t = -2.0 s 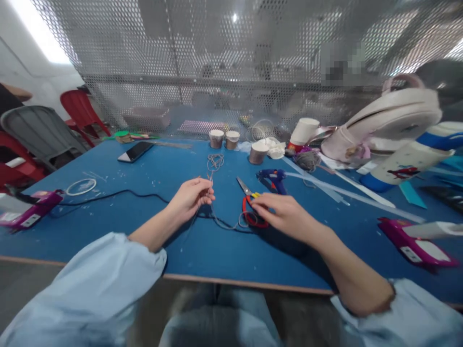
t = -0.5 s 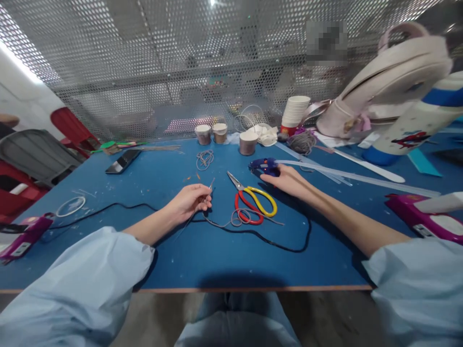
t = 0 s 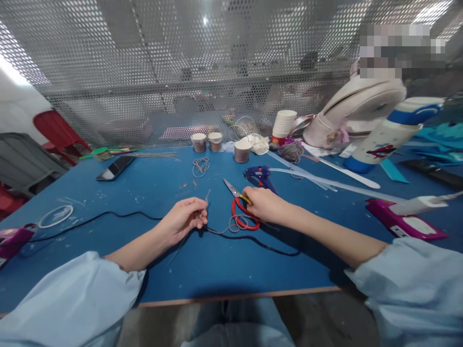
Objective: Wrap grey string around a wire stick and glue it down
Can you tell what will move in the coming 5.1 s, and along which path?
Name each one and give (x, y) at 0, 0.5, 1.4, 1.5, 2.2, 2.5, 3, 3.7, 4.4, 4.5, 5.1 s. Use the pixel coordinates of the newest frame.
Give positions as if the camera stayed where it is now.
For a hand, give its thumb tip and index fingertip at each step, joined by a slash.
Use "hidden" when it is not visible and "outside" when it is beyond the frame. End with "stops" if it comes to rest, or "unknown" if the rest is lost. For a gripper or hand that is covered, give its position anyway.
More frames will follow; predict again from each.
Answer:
red and yellow scissors: (241, 202) (239, 191) outside outside (298, 185) (305, 190) stops
blue hot glue gun: (260, 175) (260, 175) (260, 175) (260, 175) (260, 175) (257, 174) (232, 196) (229, 200) stops
wire stick with grey string: (205, 208) (204, 207) (186, 198) (186, 196) (200, 203) (203, 205) (204, 206) stops
left hand: (207, 205)/(206, 206) (206, 206)/(204, 207) (191, 195)/(188, 196) (190, 193)/(187, 193) (203, 202)/(200, 204) (205, 204)/(202, 206) (207, 206)/(204, 208) stops
right hand: (248, 204)/(246, 201) (243, 195)/(244, 188) unknown

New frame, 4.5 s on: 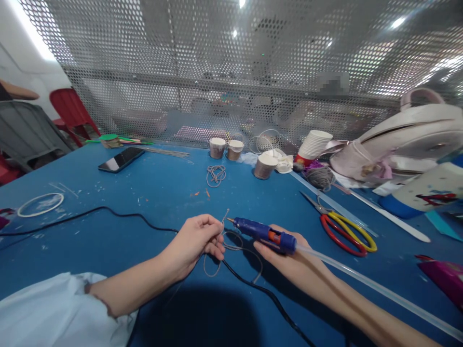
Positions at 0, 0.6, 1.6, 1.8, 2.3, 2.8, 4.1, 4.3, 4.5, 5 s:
blue hot glue gun: (265, 235) (267, 239) (270, 239) (271, 238) (273, 239) (272, 242) (274, 241) (276, 239) (275, 241) (278, 239)

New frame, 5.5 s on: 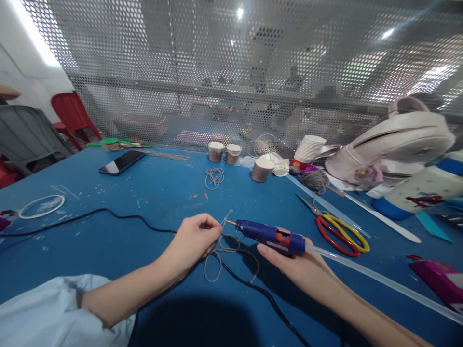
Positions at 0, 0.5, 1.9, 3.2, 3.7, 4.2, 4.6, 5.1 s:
blue hot glue gun: (272, 236) (271, 239) (271, 239) (274, 231) (262, 212) stops
wire stick with grey string: (221, 227) (222, 228) (222, 230) (219, 226) (210, 214) (209, 213) (221, 226) (220, 224)
left hand: (225, 229)/(220, 232) (222, 231)/(221, 234) (218, 236)/(220, 235) (217, 230)/(217, 230) (213, 214)/(211, 219) (211, 216)/(210, 217) (226, 227)/(222, 228) (224, 224)/(220, 230)
right hand: (258, 242)/(261, 250) (257, 244)/(267, 255) (256, 245)/(261, 253) (259, 237)/(264, 249) (259, 218)/(256, 213) (279, 240)/(286, 240) (227, 232)/(227, 230) (220, 223)/(221, 227)

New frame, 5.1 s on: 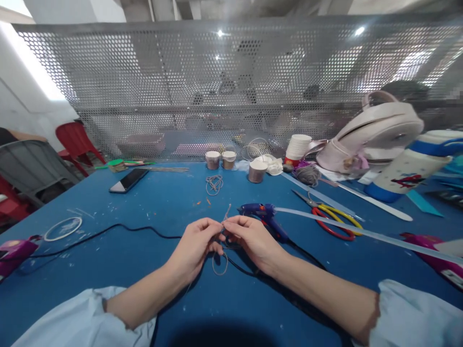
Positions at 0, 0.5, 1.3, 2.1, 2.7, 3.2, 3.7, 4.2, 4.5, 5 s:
right hand: (223, 223)/(224, 227) (227, 225)/(229, 228) (227, 227)/(231, 231) stops

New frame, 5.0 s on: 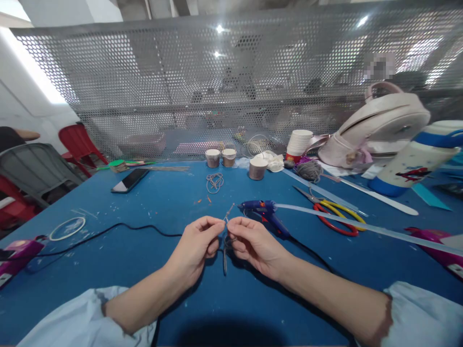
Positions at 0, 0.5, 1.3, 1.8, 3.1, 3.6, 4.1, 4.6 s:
wire stick with grey string: (226, 223) (227, 229) (231, 229) (235, 227) (228, 224) (227, 225) (227, 228) (224, 223)
left hand: (228, 222)/(223, 227) (234, 228)/(226, 226) (217, 253)/(220, 255) (209, 270)/(211, 269) (231, 222)/(226, 228) (230, 221)/(224, 228) (233, 227)/(227, 233) (229, 222)/(225, 229)
right hand: (226, 226)/(231, 229) (225, 224)/(232, 229) (227, 224)/(237, 230) (234, 218)/(241, 224) (227, 225)/(231, 232) (226, 229)/(231, 240) (223, 247)/(230, 256) (268, 223)/(271, 221)

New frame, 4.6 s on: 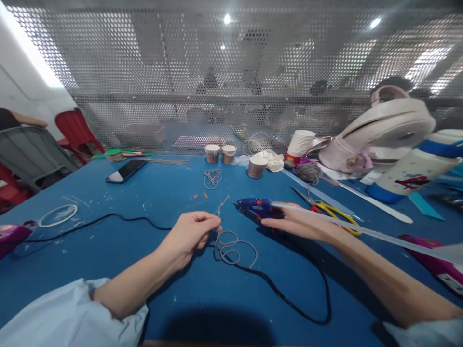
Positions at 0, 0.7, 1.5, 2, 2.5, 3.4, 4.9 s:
blue hot glue gun: (259, 209) (257, 224) (257, 228) (259, 224) (258, 223) (256, 227) (262, 221)
left hand: (224, 218)/(221, 226) (224, 222)/(220, 229) (223, 226)/(222, 230) (223, 227)/(222, 230) (222, 230)/(221, 230) stops
right hand: (264, 222)/(267, 221) (249, 230)/(256, 238) (249, 234)/(261, 244) (250, 231)/(261, 243) (251, 231)/(260, 243) (250, 235)/(263, 249) (254, 229)/(264, 245)

